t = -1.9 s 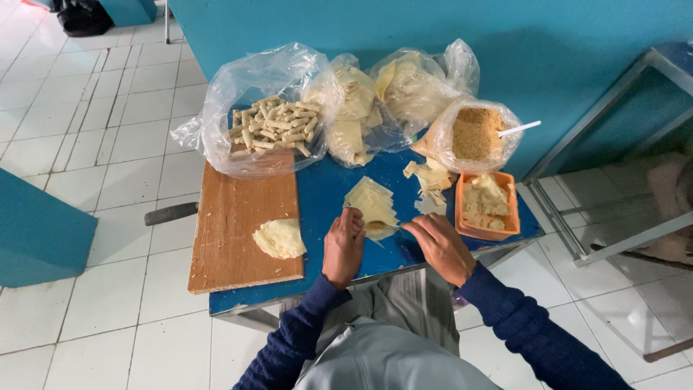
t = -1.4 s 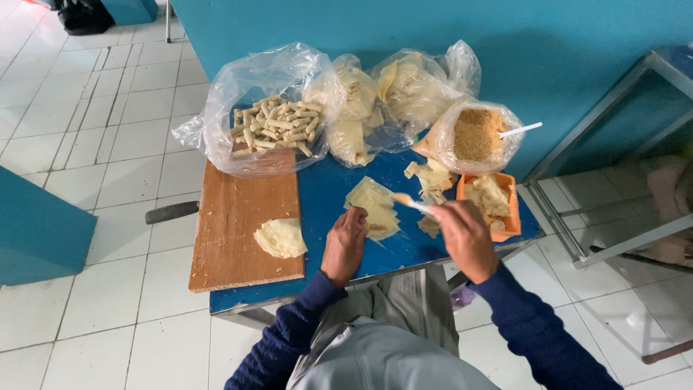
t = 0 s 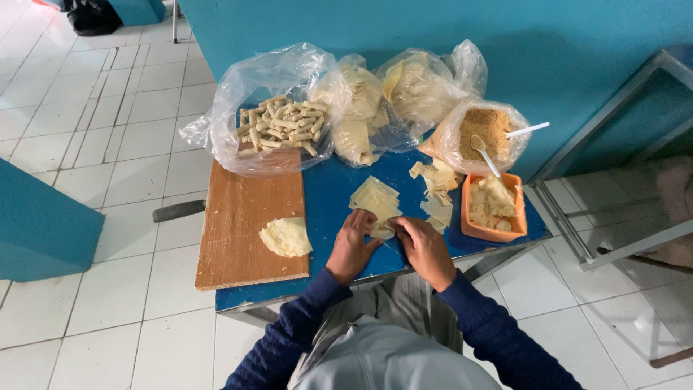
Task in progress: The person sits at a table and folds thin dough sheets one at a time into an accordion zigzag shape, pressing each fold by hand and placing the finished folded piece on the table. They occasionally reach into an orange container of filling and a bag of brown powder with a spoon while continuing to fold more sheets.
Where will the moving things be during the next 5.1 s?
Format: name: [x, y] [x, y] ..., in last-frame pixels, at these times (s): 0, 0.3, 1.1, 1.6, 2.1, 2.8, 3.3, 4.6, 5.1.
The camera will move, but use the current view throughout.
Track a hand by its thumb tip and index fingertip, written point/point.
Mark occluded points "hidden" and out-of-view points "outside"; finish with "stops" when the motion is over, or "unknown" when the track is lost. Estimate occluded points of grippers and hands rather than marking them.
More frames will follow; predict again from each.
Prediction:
white plastic spoon: [486, 157] [486, 157] [486, 157] [486, 157] [486, 157] [486, 157] [486, 157] [483, 157] [408, 204]
thin dough sheet: [381, 219] [381, 218] [379, 217] [379, 213] [379, 212] [381, 202] hidden hidden hidden
left hand: [382, 244]/[374, 221] [383, 244]/[377, 224] [383, 228]/[376, 224] [374, 221]/[374, 218] [377, 224]/[376, 216] [383, 249]/[383, 225] [385, 248]/[386, 226] [369, 226]/[364, 216] [365, 224]/[360, 211]
right hand: [400, 231]/[394, 222] [395, 231]/[392, 226] [386, 228]/[388, 221] [385, 222]/[385, 217] [392, 225]/[384, 215] [406, 207]/[380, 181] [368, 148]/[363, 124] [499, 166]/[496, 158] [433, 215]/[425, 208]

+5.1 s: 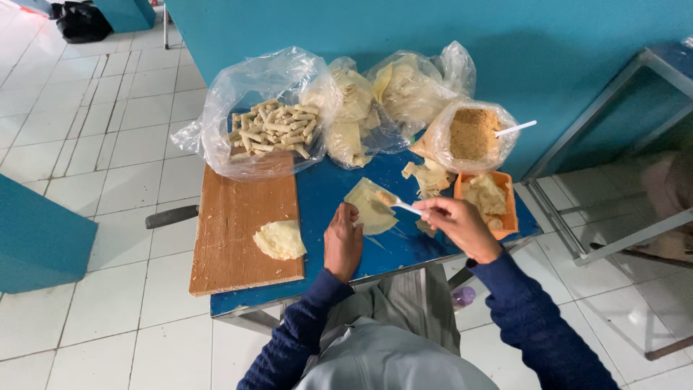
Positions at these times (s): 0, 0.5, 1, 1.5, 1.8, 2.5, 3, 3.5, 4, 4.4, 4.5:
white plastic spoon: [402, 205] [388, 220] [405, 212] [475, 146] stops
left hand: [359, 225]/[354, 213] [360, 225]/[353, 211] [368, 233]/[361, 215] [365, 226]/[366, 215] [363, 224]/[363, 213] [363, 225]/[365, 218] [366, 224]/[367, 220] [375, 239]/[370, 221] [365, 218]/[367, 213] [372, 224]/[370, 218] [376, 221]/[370, 218]
right hand: [427, 215]/[419, 208] [415, 225]/[405, 216] [431, 219]/[422, 211] [479, 148]/[482, 132] [400, 225]/[397, 215] [391, 223]/[387, 210] [389, 232]/[379, 211] [388, 229]/[381, 219] [383, 215]/[383, 206] [379, 221]/[379, 215] [379, 218]/[379, 213]

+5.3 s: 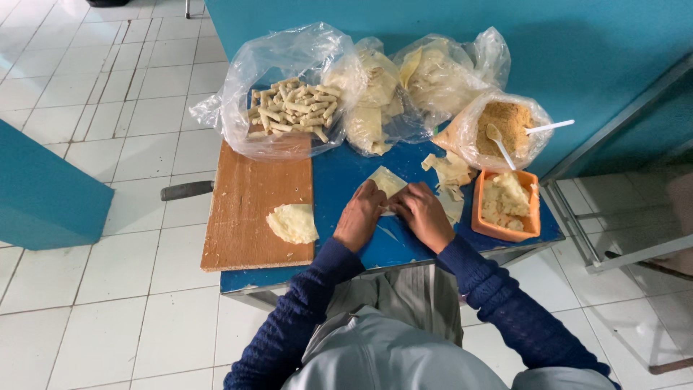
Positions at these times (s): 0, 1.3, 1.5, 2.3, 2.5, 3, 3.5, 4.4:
white plastic spoon: [501, 147] [501, 147] [501, 147] [496, 145] [498, 145] [500, 158] [474, 159] [402, 201]
left hand: [381, 212]/[383, 204] [386, 227]/[388, 209] [387, 228]/[391, 209] [374, 208]/[364, 198] [371, 207]/[364, 197] [373, 204]/[371, 199] [373, 209]/[366, 193] [370, 207]/[363, 191]
right hand: [392, 208]/[392, 201] [386, 185]/[378, 163] [378, 133]/[380, 114] [501, 158]/[508, 147] [505, 157]/[506, 145] [513, 163]/[510, 158] [497, 171]/[487, 163] [430, 205]/[422, 200]

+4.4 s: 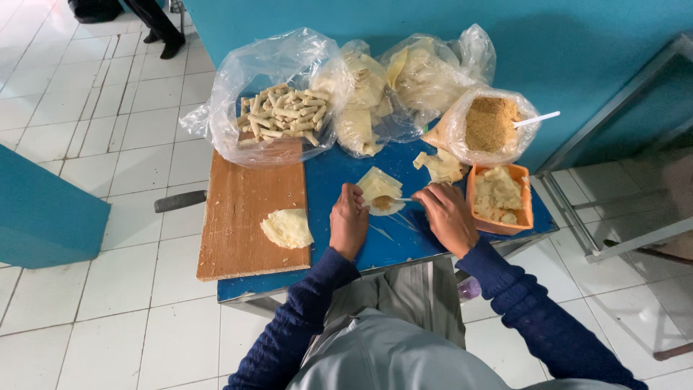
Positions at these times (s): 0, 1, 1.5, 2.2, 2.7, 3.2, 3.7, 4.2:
white plastic spoon: [397, 200] [484, 147] stops
left hand: [365, 208]/[358, 193] [377, 213]/[370, 197] [379, 219]/[374, 197] [380, 219]/[376, 199] [382, 219]/[378, 201] [372, 196]/[373, 196] [375, 202]/[375, 197] [371, 194]/[373, 192]
right hand: [424, 203]/[416, 198] [496, 156]/[499, 141] [403, 205]/[407, 201] [402, 201]/[403, 195] [395, 209]/[392, 204] [390, 195]/[390, 191] [384, 205]/[385, 198] [385, 202]/[386, 194]

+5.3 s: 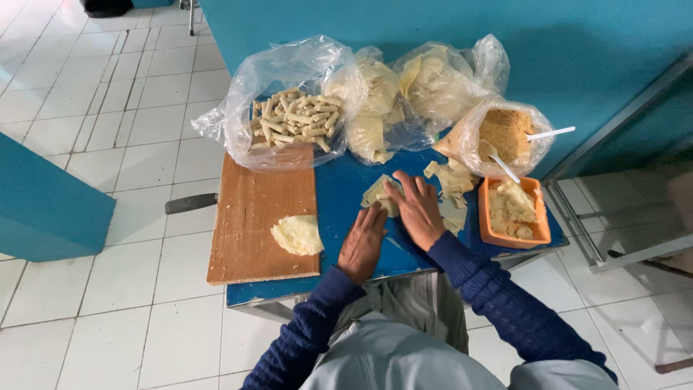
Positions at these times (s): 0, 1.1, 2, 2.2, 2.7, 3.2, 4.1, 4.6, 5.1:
white plastic spoon: [499, 161] hidden [499, 156] [493, 159] [495, 159] [403, 210] [405, 205] [501, 159] [501, 161]
left hand: [383, 233]/[386, 211] [390, 231]/[391, 215] [381, 231]/[380, 213] [381, 232]/[379, 213] [380, 229]/[378, 211] [368, 215]/[365, 206] [373, 208]/[371, 202] [370, 208]/[373, 198] [369, 202]/[372, 194]
right hand: [402, 201]/[386, 183] [464, 102]/[456, 110] [511, 162]/[508, 159] [503, 163]/[501, 159] [510, 171]/[506, 162] [420, 216]/[411, 211] [432, 214]/[422, 203] [509, 155]/[516, 135] [404, 204]/[409, 196]

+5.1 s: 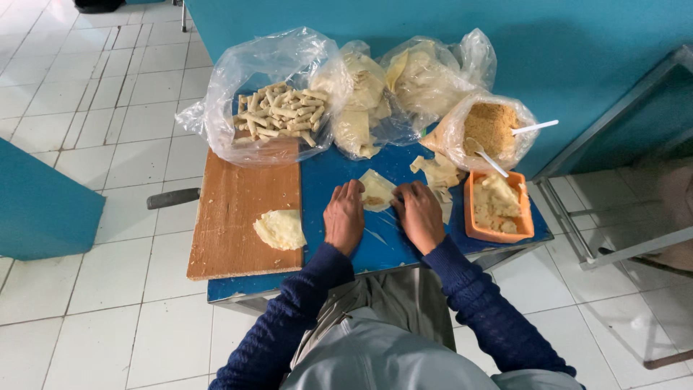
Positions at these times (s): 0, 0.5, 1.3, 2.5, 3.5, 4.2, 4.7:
thin dough sheet: [377, 192] [378, 190] [375, 191] [374, 187] [373, 187] [375, 184] [373, 174]
left hand: [358, 198]/[360, 190] [363, 195]/[366, 186] [376, 215]/[369, 193] [365, 197]/[370, 193] [368, 187]/[370, 185] [370, 217]/[369, 197] [375, 224]/[375, 204]
right hand: [393, 200]/[398, 192] [392, 199]/[389, 191] [389, 202]/[384, 195] [380, 199]/[381, 191] [379, 198]/[380, 189] [388, 194]/[373, 175] [374, 175]/[365, 160]

